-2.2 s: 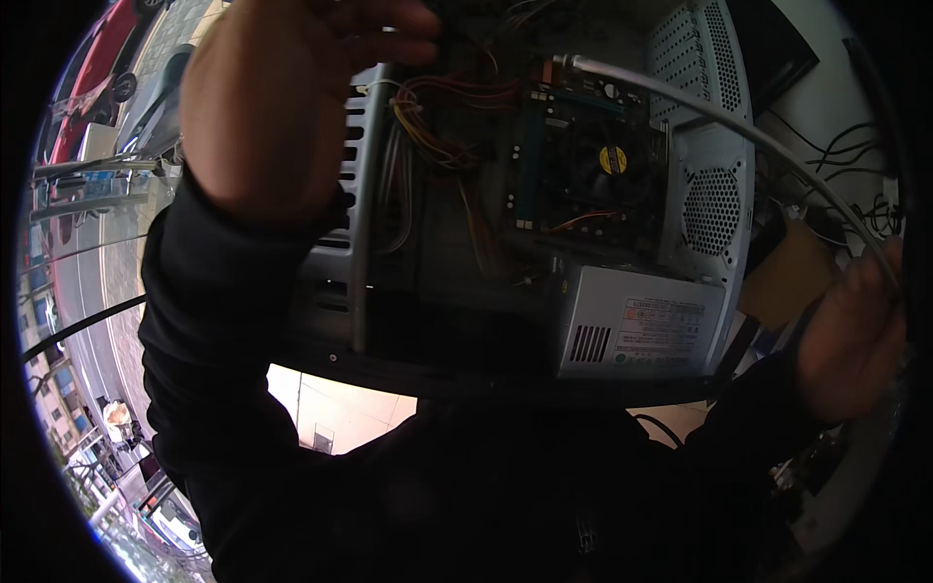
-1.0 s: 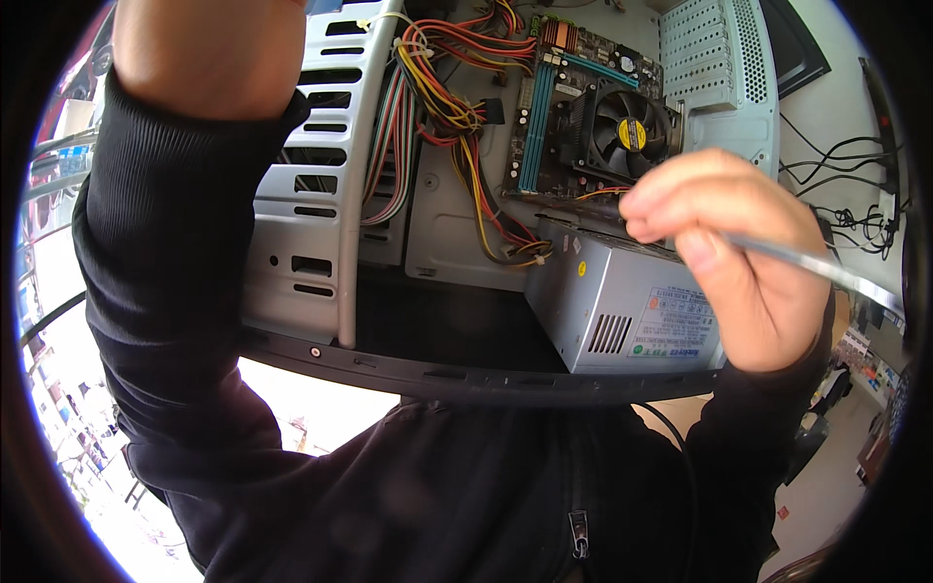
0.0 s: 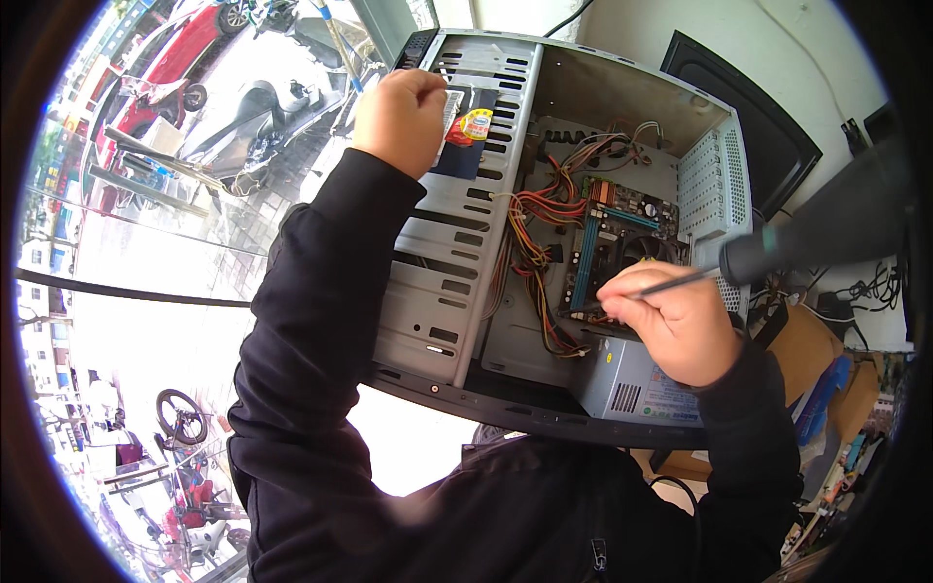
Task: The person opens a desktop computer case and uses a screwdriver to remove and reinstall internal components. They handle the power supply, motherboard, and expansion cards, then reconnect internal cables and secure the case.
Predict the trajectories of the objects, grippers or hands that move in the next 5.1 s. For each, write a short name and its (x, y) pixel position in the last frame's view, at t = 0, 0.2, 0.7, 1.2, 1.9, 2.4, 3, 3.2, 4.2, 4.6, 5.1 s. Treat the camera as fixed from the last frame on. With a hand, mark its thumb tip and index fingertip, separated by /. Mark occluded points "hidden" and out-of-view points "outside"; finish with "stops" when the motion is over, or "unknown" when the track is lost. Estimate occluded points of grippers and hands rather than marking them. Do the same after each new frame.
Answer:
long screwdriver with black handle: (714, 271) (727, 293) (731, 265) (786, 224) (767, 198) (749, 205) (758, 206) (763, 208) (694, 135) (674, 133) (636, 131)
left hand: (443, 91)/(437, 89) (466, 107)/(449, 96) (453, 99)/(449, 97) (434, 89)/(432, 86) (532, 104)/(562, 111) (519, 108)/(541, 114) (518, 105)/(551, 111) (525, 114)/(553, 118) (525, 264)/(536, 241) (526, 263)/(533, 244) (531, 263)/(532, 251)
right hand: (613, 305)/(610, 303) (613, 295)/(615, 298) (619, 297)/(615, 294) (834, 230)/(793, 205) (857, 271)/(841, 229) (846, 266)/(826, 225) (842, 256)/(822, 217) (843, 257)/(819, 216) (704, 104)/(691, 111) (682, 112)/(669, 124) (657, 106)/(647, 119)

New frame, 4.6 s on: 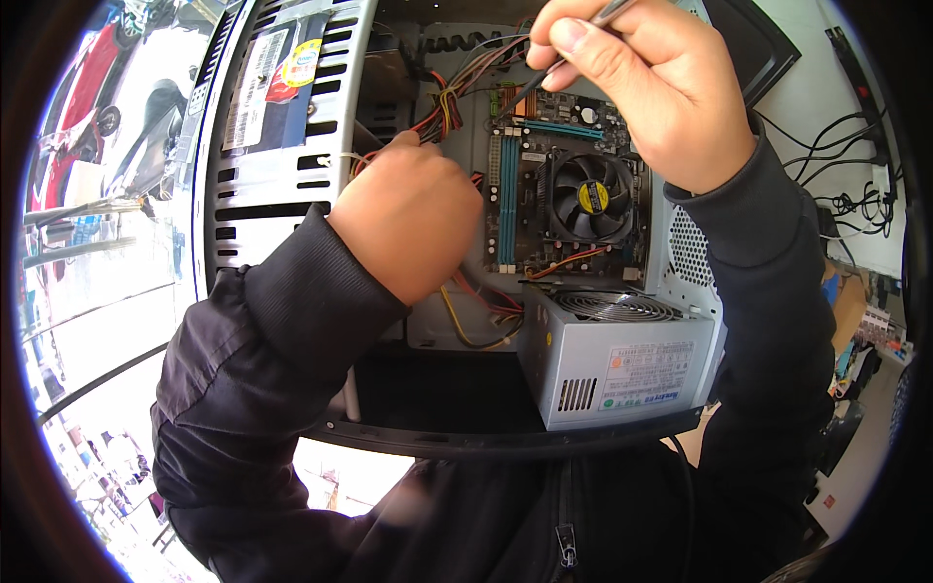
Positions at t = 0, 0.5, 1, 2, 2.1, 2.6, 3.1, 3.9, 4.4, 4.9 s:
long screwdriver with black handle: (609, 12) (539, 14) (576, 7) outside outside outside (870, 107) hidden (844, 104) (802, 92)
left hand: (431, 220)/(438, 191) (437, 219)/(438, 202) (439, 220)/(440, 203) (426, 134)/(416, 136) (294, 32)/(278, 36) (282, 81)/(285, 76) (356, 26)/outside (240, 25)/outside (334, 58)/(373, 17) (325, 24)/outside
right hand: outside/(599, 0) outside outside (534, 22)/(527, 36) (537, 32)/(530, 40) (548, 13)/(535, 42) unknown

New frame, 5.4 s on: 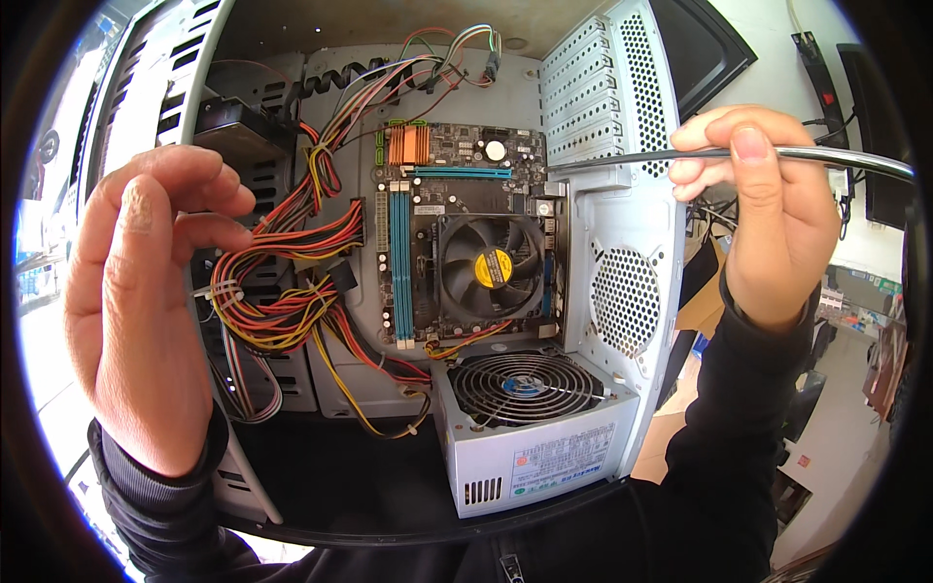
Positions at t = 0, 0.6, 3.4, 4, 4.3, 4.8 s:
long screwdriver with black handle: (795, 152) (743, 115) (560, 369) stops
open desktop computer case: (394, 262) (394, 262) (304, 177) (296, 172) (289, 187) (301, 168)
Gigabyte motherboard box: (697, 321) (697, 321) (697, 321) (661, 333) (669, 394) (660, 395)
left hand: (129, 196)/(210, 166) (126, 199)/(213, 188) (125, 69)/(148, 71) (109, 84)/(129, 82) (83, 121)/(104, 117) (95, 110)/(117, 106)
right hand: (753, 140)/(709, 128) (733, 103)/(694, 102) (586, 357)/(586, 349) (706, 271)/(706, 269) (687, 365)/(676, 352) (713, 395)/(691, 382)

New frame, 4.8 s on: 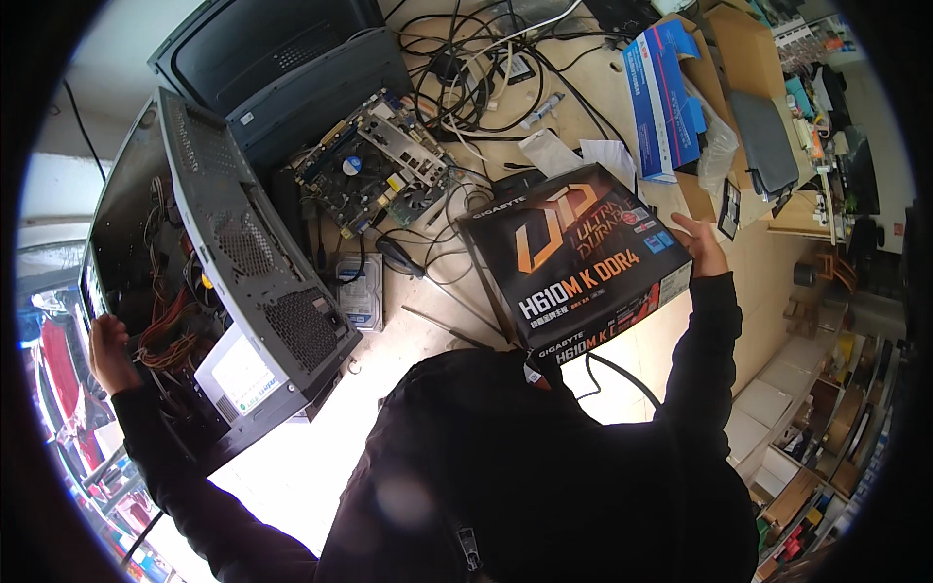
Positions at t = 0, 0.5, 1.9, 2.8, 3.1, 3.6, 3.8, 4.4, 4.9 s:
open desktop computer case: (204, 277) (203, 281) (215, 279) (218, 263) (194, 296) (194, 325) (194, 325) (194, 325) (190, 318)
Gigabyte motherboard box: (576, 262) (564, 256) (576, 185) stops
green graphics card: (423, 192) (423, 192) (421, 196) (456, 271) (403, 285) (58, 165) (88, 189) (103, 302) (152, 371)
left hand: (93, 324)/(102, 315) (89, 316)/(97, 308) (96, 308)/(103, 299) (102, 289)/(111, 281) (99, 324)/(100, 313) unknown
right hand: (704, 217)/(671, 218) (643, 267)/(621, 265) (420, 204)/(420, 205) (482, 272)/(441, 288) (460, 286)/(392, 327) unknown

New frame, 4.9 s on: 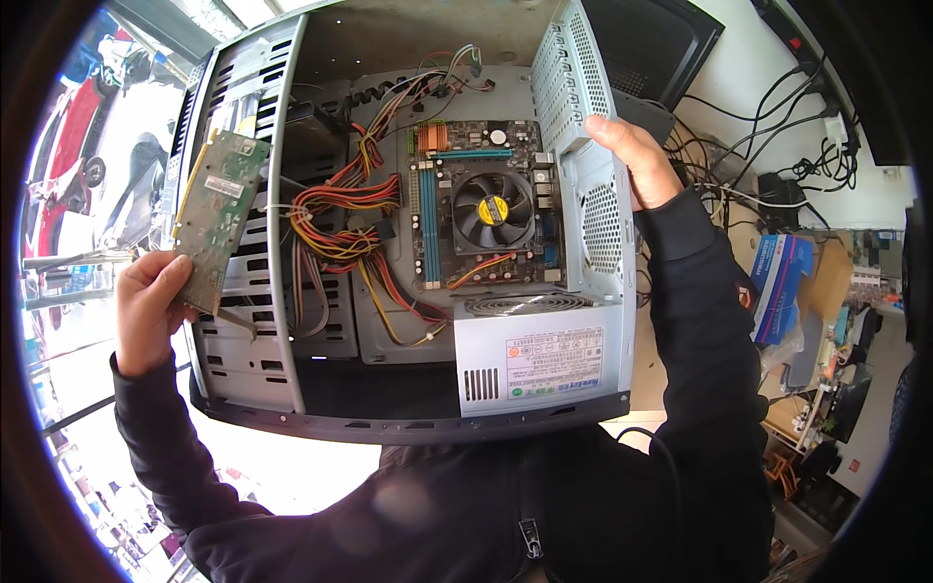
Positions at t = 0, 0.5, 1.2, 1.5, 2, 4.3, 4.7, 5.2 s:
open desktop computer case: (415, 226) (438, 232) (402, 237) (426, 217) (450, 208) (453, 176) (455, 203) (458, 208)
green graphics card: (219, 219) (210, 199) (198, 172) stops
left hand: (179, 257)/(189, 269) (410, 136)/(404, 120) (497, 140)/(496, 131) (351, 210)/(367, 154) (359, 210)/(366, 157) unknown
right hand: (590, 119)/(568, 133) (608, 132)/(584, 155) (597, 139)/(575, 152) (610, 150)/(577, 151) (627, 138)/(600, 128) (610, 125)/(606, 107) (615, 128)/(594, 124) (615, 127)/(593, 107)

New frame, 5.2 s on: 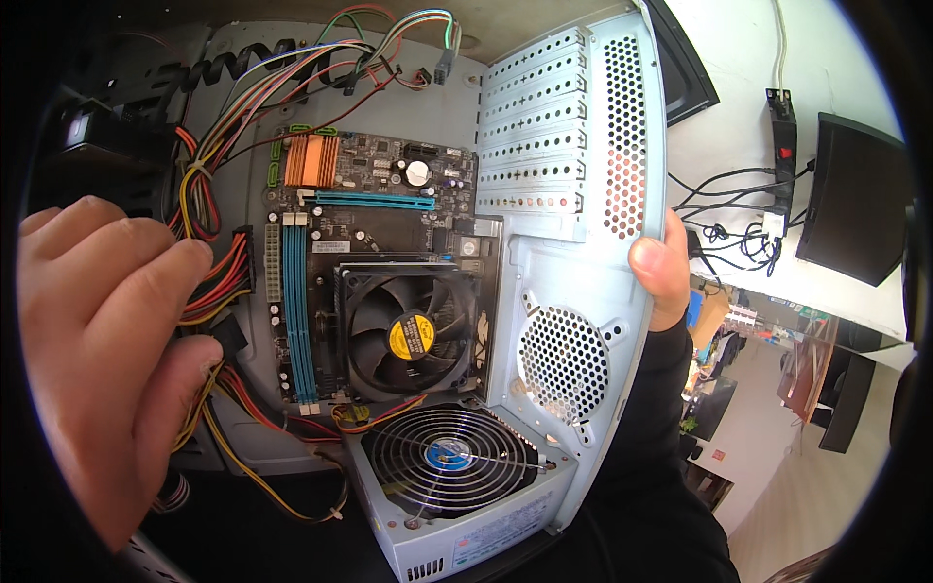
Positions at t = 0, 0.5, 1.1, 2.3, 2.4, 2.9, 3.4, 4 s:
open desktop computer case: (343, 284) (335, 280) (346, 294) (346, 285) (352, 285) (350, 286) (301, 327) (272, 291)
left hand: (155, 351)/(158, 252) (172, 350)/(179, 255) (154, 359)/(154, 252) (153, 364)/(152, 262) (155, 359)/(155, 258) (166, 367)/(174, 255) (179, 267)/(191, 211) unknown
right hand: (636, 245)/(575, 163) (628, 236)/(563, 169) (659, 245)/(588, 171) (674, 228)/(581, 175) (677, 224)/(585, 172) (677, 218)/(576, 173) (670, 298)/(636, 280) (493, 405)/(491, 403)

